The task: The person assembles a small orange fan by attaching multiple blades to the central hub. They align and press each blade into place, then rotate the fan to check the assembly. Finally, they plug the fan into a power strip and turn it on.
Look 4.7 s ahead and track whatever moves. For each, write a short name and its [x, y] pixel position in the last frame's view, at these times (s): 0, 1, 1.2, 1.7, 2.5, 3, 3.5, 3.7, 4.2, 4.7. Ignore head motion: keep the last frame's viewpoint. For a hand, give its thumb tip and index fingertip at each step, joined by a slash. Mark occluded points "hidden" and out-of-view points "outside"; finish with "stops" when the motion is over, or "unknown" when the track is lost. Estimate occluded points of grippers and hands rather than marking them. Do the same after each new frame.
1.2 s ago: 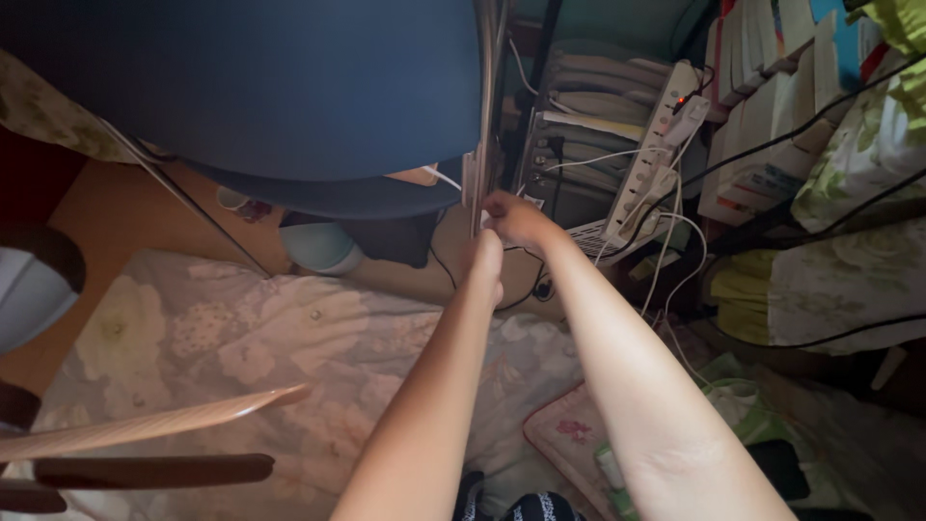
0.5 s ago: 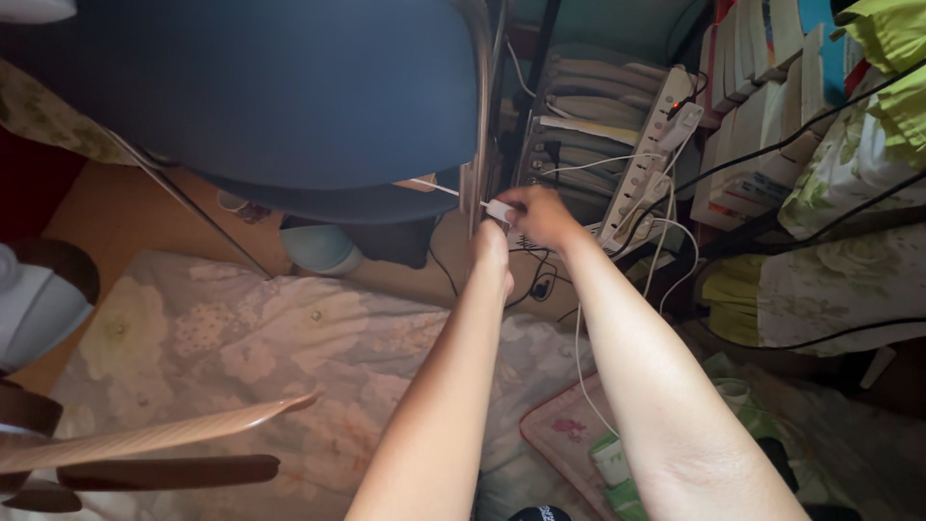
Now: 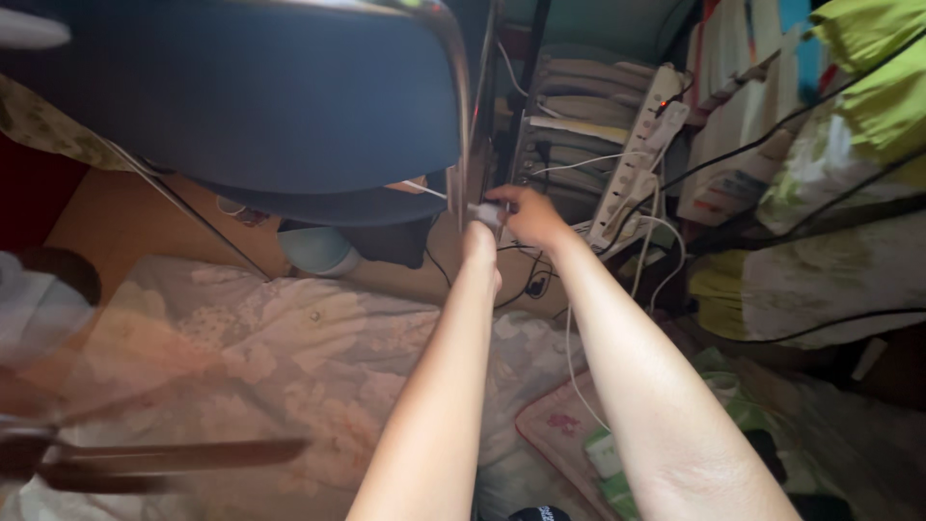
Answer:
left hand: [480, 224]/[487, 227] [526, 176]/[539, 216] [398, 198]/[439, 228] [149, 302]/[223, 302] [180, 299]/[237, 303] [119, 305]/[193, 308] [123, 316]/[198, 315] [116, 321]/[193, 317] [96, 323]/[184, 316] [78, 341]/[174, 329]
right hand: [505, 219]/[489, 195] [522, 156]/[516, 145] [400, 196]/[401, 184] [336, 301]/[366, 273] [349, 302]/[385, 260] [239, 358]/[273, 290] [243, 367]/[265, 305] [252, 363]/[271, 301] [233, 374]/[260, 303] outside/[160, 385]

